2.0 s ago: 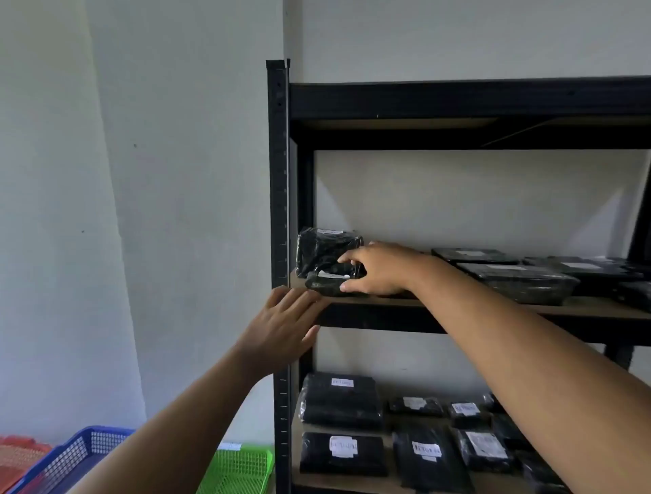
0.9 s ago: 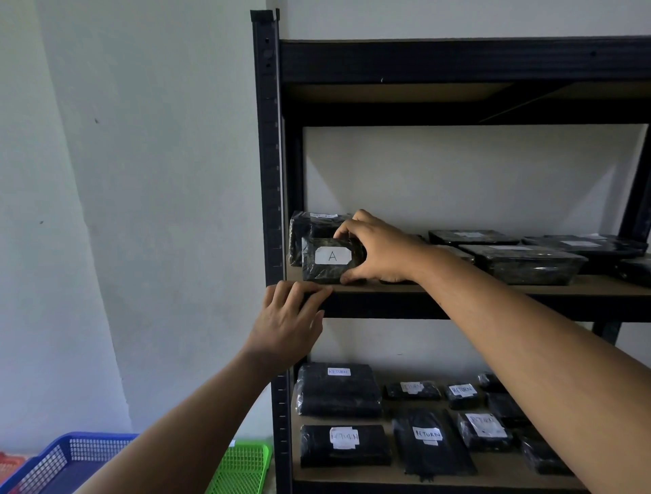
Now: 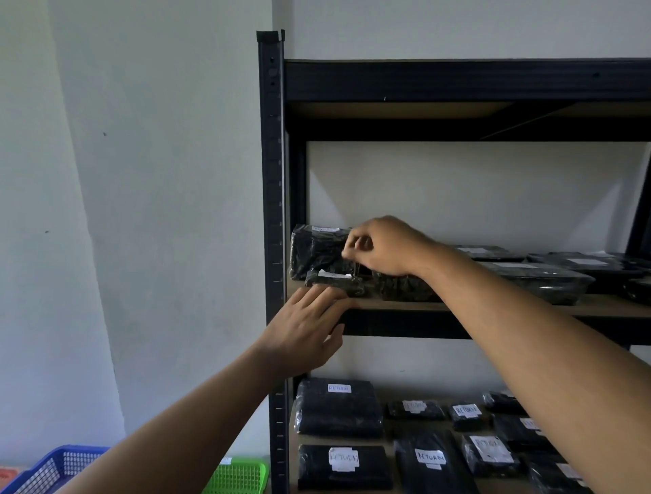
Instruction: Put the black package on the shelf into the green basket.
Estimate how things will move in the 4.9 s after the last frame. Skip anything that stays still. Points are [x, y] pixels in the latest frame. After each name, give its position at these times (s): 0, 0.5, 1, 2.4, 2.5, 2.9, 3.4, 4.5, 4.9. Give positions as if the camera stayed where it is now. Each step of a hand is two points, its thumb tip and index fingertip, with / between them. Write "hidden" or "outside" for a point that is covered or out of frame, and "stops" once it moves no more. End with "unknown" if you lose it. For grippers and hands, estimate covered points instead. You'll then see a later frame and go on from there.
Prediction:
black package labeled RETURN: [405, 287] [405, 287] [405, 287] [405, 287] [405, 287] [405, 287] [405, 287] [487, 280] [492, 282]
left hand: [342, 323]/[350, 300] [347, 318]/[353, 297] [347, 318]/[354, 296] [346, 318]/[352, 296] [346, 318]/[352, 296] [351, 325]/[356, 299] [393, 325]/[386, 305] stops
right hand: [344, 255]/[348, 254] [349, 232]/[365, 239] [362, 236]/[372, 237] [358, 233]/[372, 237] [357, 232]/[373, 236] [387, 223]/[395, 231] [436, 265]/[440, 245] [442, 309]/[441, 235] [443, 311]/[442, 234]

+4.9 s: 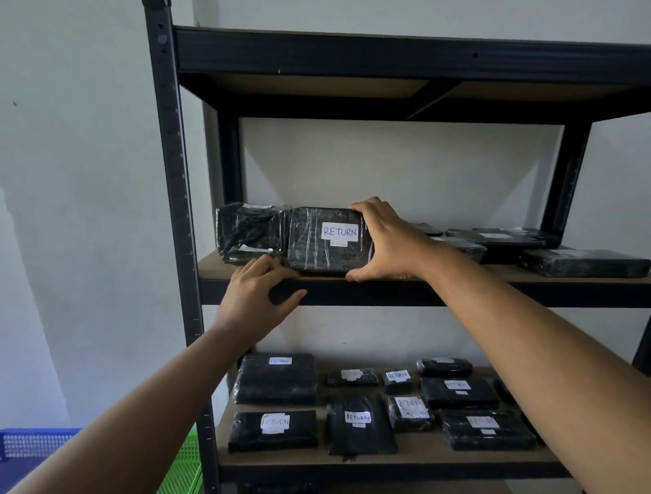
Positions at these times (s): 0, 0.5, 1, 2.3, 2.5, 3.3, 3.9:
black package labeled RETURN: [331, 240] [287, 291] [221, 433] [83, 462] [104, 461] [118, 472] [119, 462]
left hand: [301, 290]/[294, 274] [243, 352]/[229, 340] outside outside/[40, 485] [58, 492]/[52, 470] [69, 474]/[67, 473] [69, 474]/[67, 472]
right hand: [346, 279]/[352, 208] [303, 331]/[314, 249] [237, 482]/[250, 377] outside/[133, 435] outside/[144, 439] outside/[163, 456] [113, 486]/[161, 447]

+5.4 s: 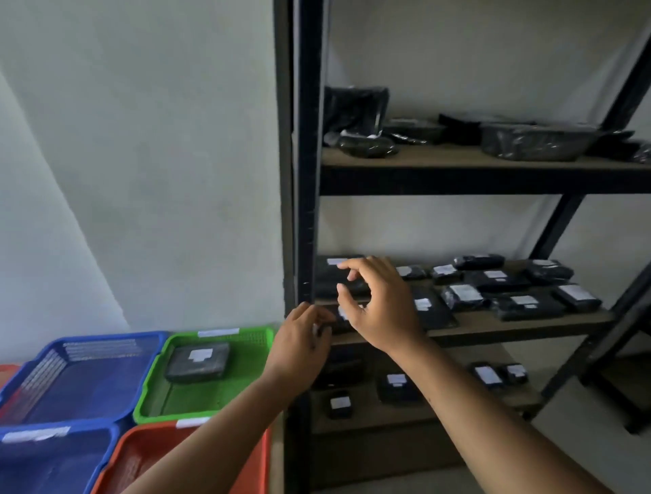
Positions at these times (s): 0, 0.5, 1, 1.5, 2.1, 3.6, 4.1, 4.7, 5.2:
black package labeled RETURN: [537, 141] [537, 141] [537, 141] [537, 141] [537, 141] [537, 141] [537, 141] [558, 137] [578, 122]
left hand: [326, 330]/[333, 322] [469, 247]/[473, 235] [478, 165]/[470, 147] [474, 165]/[464, 155] [473, 166]/[465, 155] [474, 165]/[464, 154] [477, 165]/[463, 155] [536, 159]/[502, 157] [534, 159]/[495, 157]
right hand: [343, 285]/[343, 269] [516, 197]/[522, 173] [488, 106]/[488, 72] [441, 128]/[425, 97] [429, 133]/[416, 106] [428, 132]/[419, 123] [468, 115]/[450, 79] [563, 131]/[532, 111] [574, 157]/[567, 90]

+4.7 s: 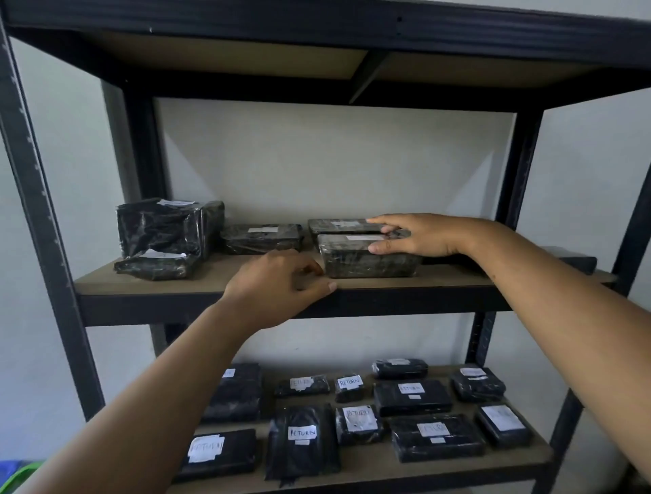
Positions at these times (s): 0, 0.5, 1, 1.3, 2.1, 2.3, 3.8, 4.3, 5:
black package labeled RETURN: [368, 255] [370, 242] [370, 244] [370, 243] [245, 308] [178, 358] outside outside outside
left hand: [336, 281]/[320, 273] [335, 281]/[316, 273] [334, 282]/[316, 274] [333, 283]/[315, 273] [215, 410]/[200, 380] [155, 463]/[142, 434] outside outside outside
right hand: [371, 248]/[368, 221] [376, 278]/[386, 204] [374, 290]/[392, 203] [374, 286]/[393, 202] [259, 365]/[281, 265] [196, 418]/[221, 302] outside outside outside

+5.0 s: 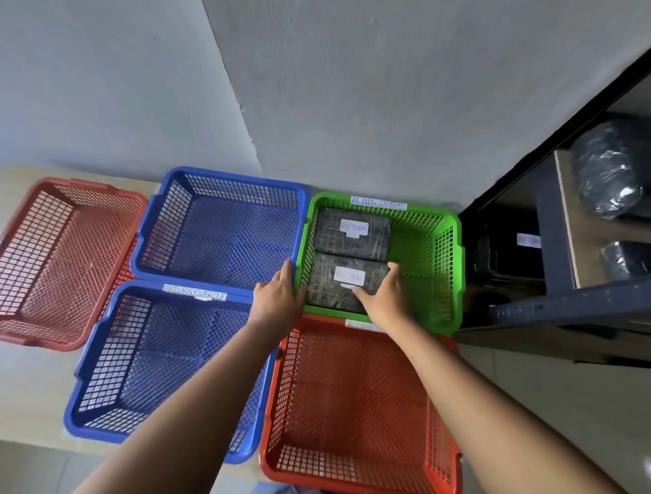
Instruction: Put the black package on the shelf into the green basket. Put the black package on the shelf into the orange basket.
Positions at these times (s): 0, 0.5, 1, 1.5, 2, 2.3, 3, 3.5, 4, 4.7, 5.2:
left hand: [303, 281]/[285, 257] [308, 283]/[287, 260] [330, 307]/[325, 275] [531, 409]/[546, 374] outside unknown
right hand: [353, 289]/[388, 265] [350, 287]/[387, 264] [405, 307]/[439, 275] [647, 429]/outside unknown

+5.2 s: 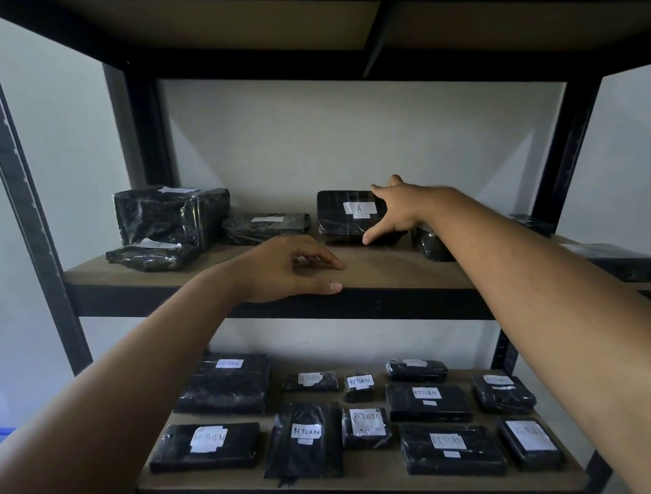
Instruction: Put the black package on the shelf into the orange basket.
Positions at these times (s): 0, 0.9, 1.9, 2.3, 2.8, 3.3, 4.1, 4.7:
black package labeled A: [358, 217] [347, 199] outside outside outside outside outside outside
left hand: [336, 285]/[344, 265] [312, 273]/[309, 276] outside outside outside outside outside outside
right hand: [356, 244]/[372, 180] [339, 251]/[396, 157] outside/[122, 480] outside outside outside/[116, 463] outside outside

